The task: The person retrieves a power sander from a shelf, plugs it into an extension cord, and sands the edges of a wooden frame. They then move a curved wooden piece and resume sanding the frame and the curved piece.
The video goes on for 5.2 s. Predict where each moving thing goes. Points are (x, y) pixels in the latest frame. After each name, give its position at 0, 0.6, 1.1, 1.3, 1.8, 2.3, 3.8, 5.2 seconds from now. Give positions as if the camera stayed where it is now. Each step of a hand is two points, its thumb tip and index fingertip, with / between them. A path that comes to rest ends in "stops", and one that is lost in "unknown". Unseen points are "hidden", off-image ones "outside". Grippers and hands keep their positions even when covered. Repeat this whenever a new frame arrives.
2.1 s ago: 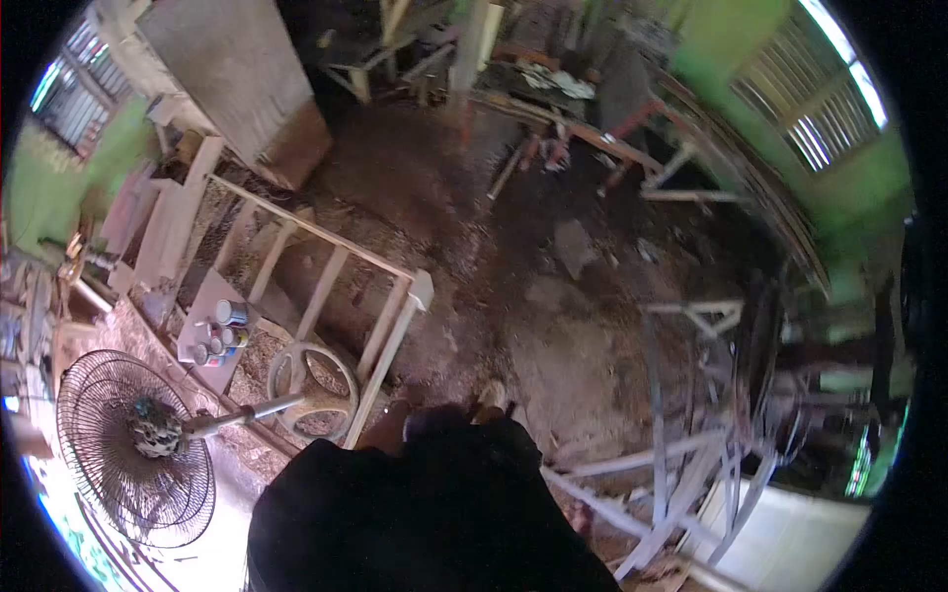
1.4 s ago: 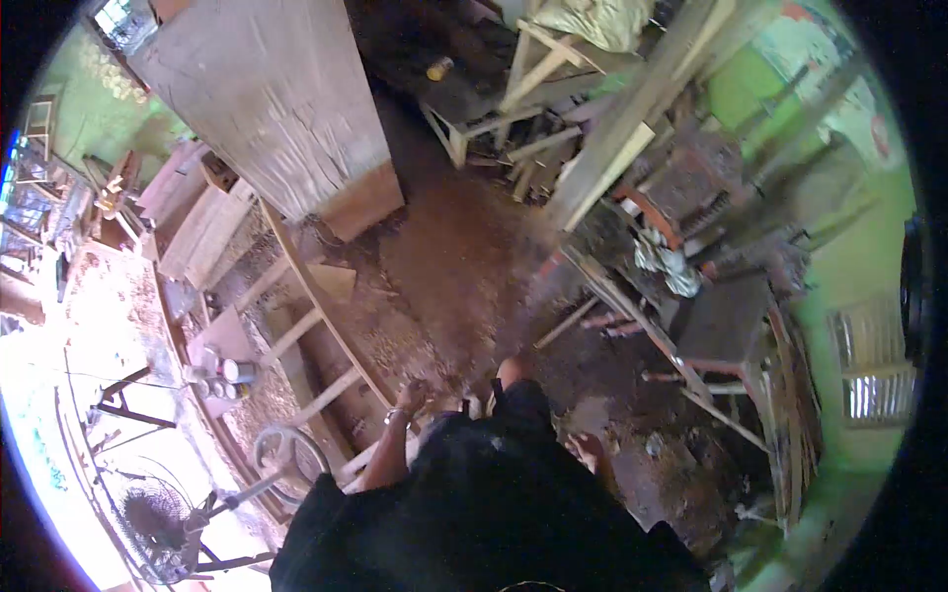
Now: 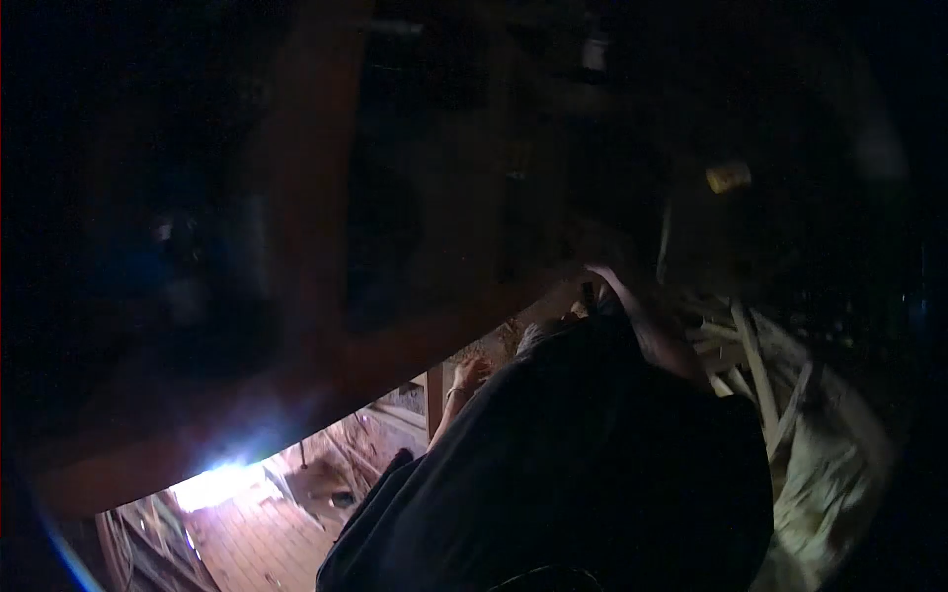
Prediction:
orange and black power sander: hidden hidden hidden hidden (162, 74) (138, 103) (412, 542) (300, 501)
left hand: (476, 354)/(483, 355) (517, 335)/(519, 336) (536, 358)/(544, 361) (538, 350)/(546, 353) (524, 348)/(533, 344) (551, 370)/(554, 368) (417, 548)/(418, 531) (307, 501)/(309, 497)
right hand: (561, 227)/(559, 227) (497, 128)/(490, 117) (174, 94)/(172, 77) (198, 111)/(192, 90) (169, 89)/(162, 58) (169, 49)/outside (380, 536)/(384, 535) (292, 499)/(289, 499)

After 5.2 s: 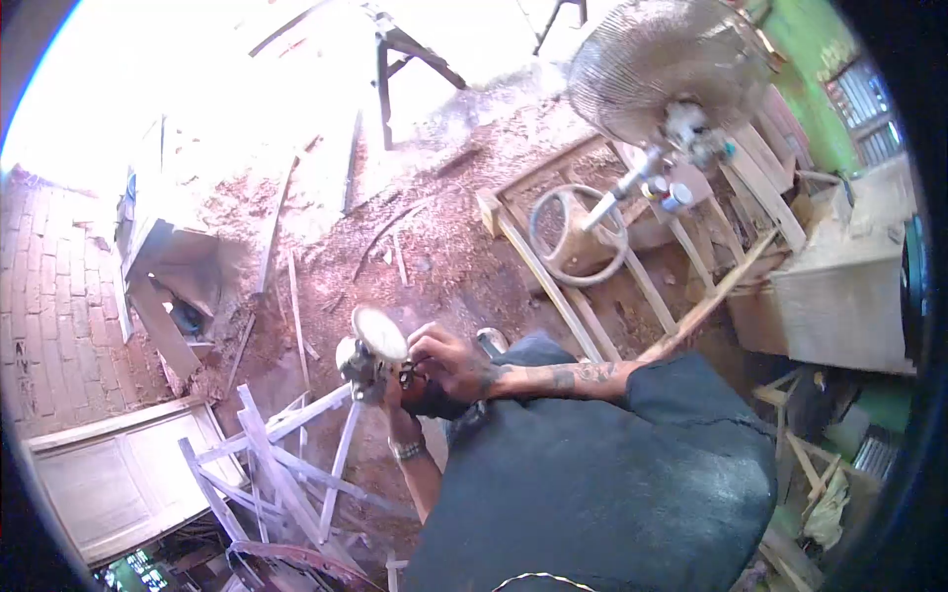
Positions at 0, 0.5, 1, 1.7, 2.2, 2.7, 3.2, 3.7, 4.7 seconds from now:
orange and black power sander: (397, 373) (322, 136) (389, 4) outside outside outside outside outside outside
left hand: (379, 376)/(383, 364) (307, 122)/(324, 124) (376, 3)/(393, 9) outside outside outside outside outside outside
right hand: (422, 361)/(413, 357) (343, 128)/(339, 128) (419, 9)/(419, 7) outside outside outside outside/(637, 8) (628, 36)/(630, 43) outside

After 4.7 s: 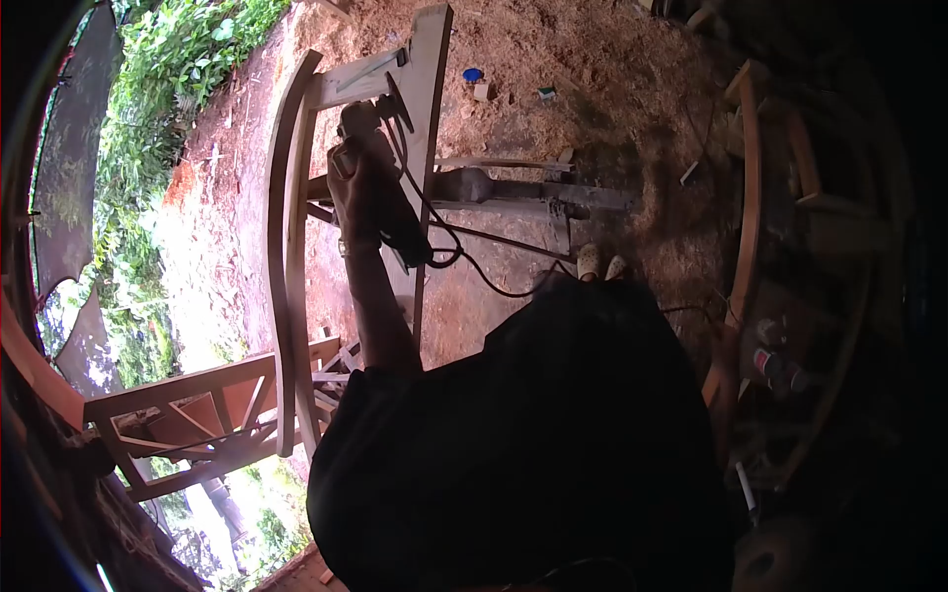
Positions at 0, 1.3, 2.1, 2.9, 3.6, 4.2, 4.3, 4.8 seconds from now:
orange and black power sander: (382, 178) (409, 232) (576, 152) (709, 78) (666, 44) (695, 112) (697, 117) (690, 108)
left hand: (362, 150)/(368, 153) (407, 218)/(427, 226) (537, 114)/(605, 112) (688, 45)/(716, 74) (651, 20)/(673, 45) (685, 93)/(698, 112) (687, 99)/(701, 117) (681, 92)/(694, 109)
right hand: (708, 325)/(709, 328) (704, 392)/(707, 391) (720, 228)/(702, 226) (768, 223)/(767, 218) (767, 114)/(767, 124) (696, 179)/(694, 183) stops

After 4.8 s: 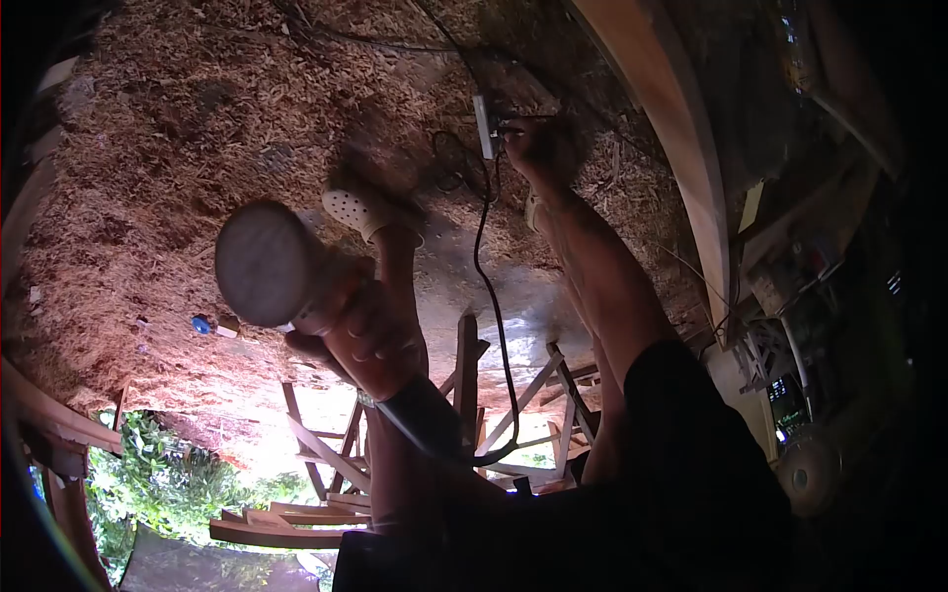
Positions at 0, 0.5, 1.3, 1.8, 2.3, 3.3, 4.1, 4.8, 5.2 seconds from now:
orange and black power sander: (355, 337) hidden hidden hidden outside (210, 574) (188, 553) (224, 540) (226, 537)
right hand: (503, 139)/(506, 128) (503, 139)/(507, 134) (489, 138)/(494, 132) (505, 153)/(509, 140) (785, 506)/(782, 512) unknown

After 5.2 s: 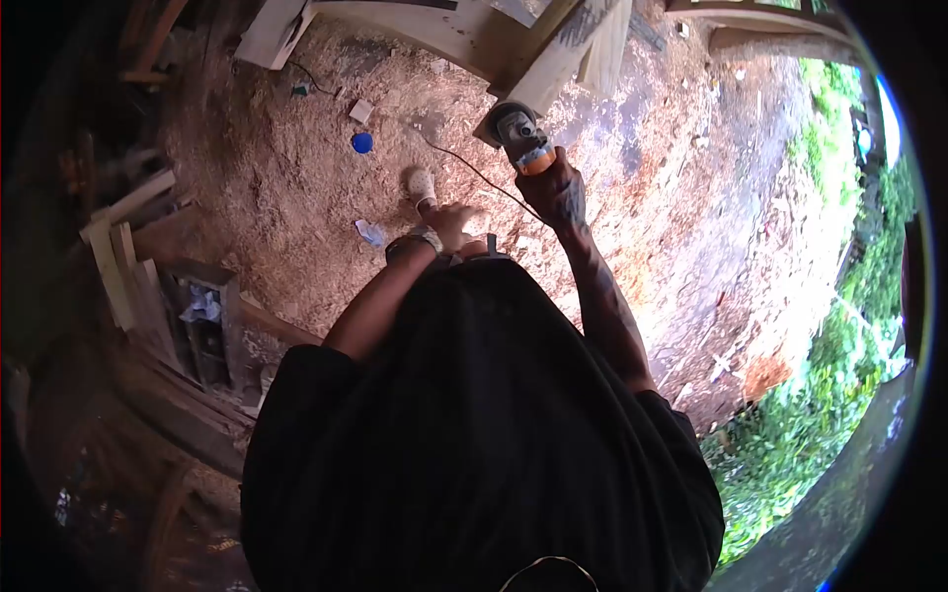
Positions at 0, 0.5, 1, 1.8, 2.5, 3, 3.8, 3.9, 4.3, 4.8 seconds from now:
orange and black power sander: (533, 155) (545, 155) (533, 155) (545, 144) (524, 161) (547, 141) (527, 159) (540, 149) (561, 119) (556, 117)
left hand: (471, 234)/(476, 207) (395, 214)/(391, 207) (433, 183)/(432, 183) (440, 160)/(444, 165) (444, 161)/(447, 166) (433, 175)/(435, 179) (430, 185)/(433, 186) (429, 186)/(432, 187) (446, 161)/(453, 166) (476, 117)/(493, 124)
right hand: (523, 173)/(545, 161) (530, 172)/(553, 155) (522, 170)/(541, 145) (535, 159)/(556, 137) (521, 173)/(539, 153) (534, 158)/(554, 137) (524, 170)/(541, 153) (535, 158)/(553, 141) (554, 131)/(573, 117) (552, 132)/(569, 111)

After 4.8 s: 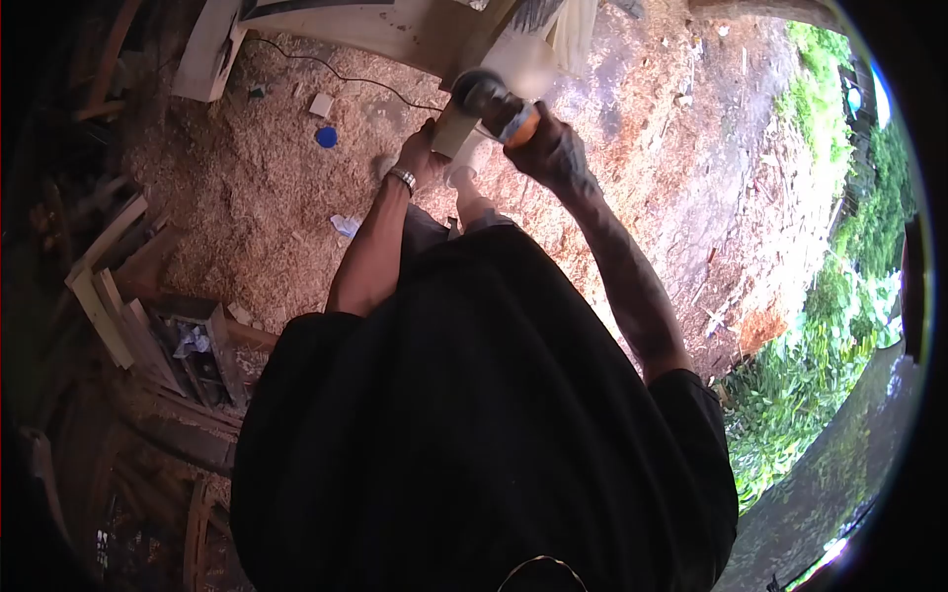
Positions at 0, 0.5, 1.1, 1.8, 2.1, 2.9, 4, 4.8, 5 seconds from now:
orange and black power sander: (514, 121) (513, 121) (530, 107) (543, 91) (570, 73) (587, 69) (577, 45) (571, 64) (566, 65)
right hand: (510, 139)/(528, 112) (510, 136)/(531, 112) (517, 125)/(540, 108) (526, 112)/(547, 89) (548, 89)/(565, 80) (559, 82)/(574, 77) (559, 58)/(574, 29) (558, 84)/(575, 67) (552, 83)/(571, 66)

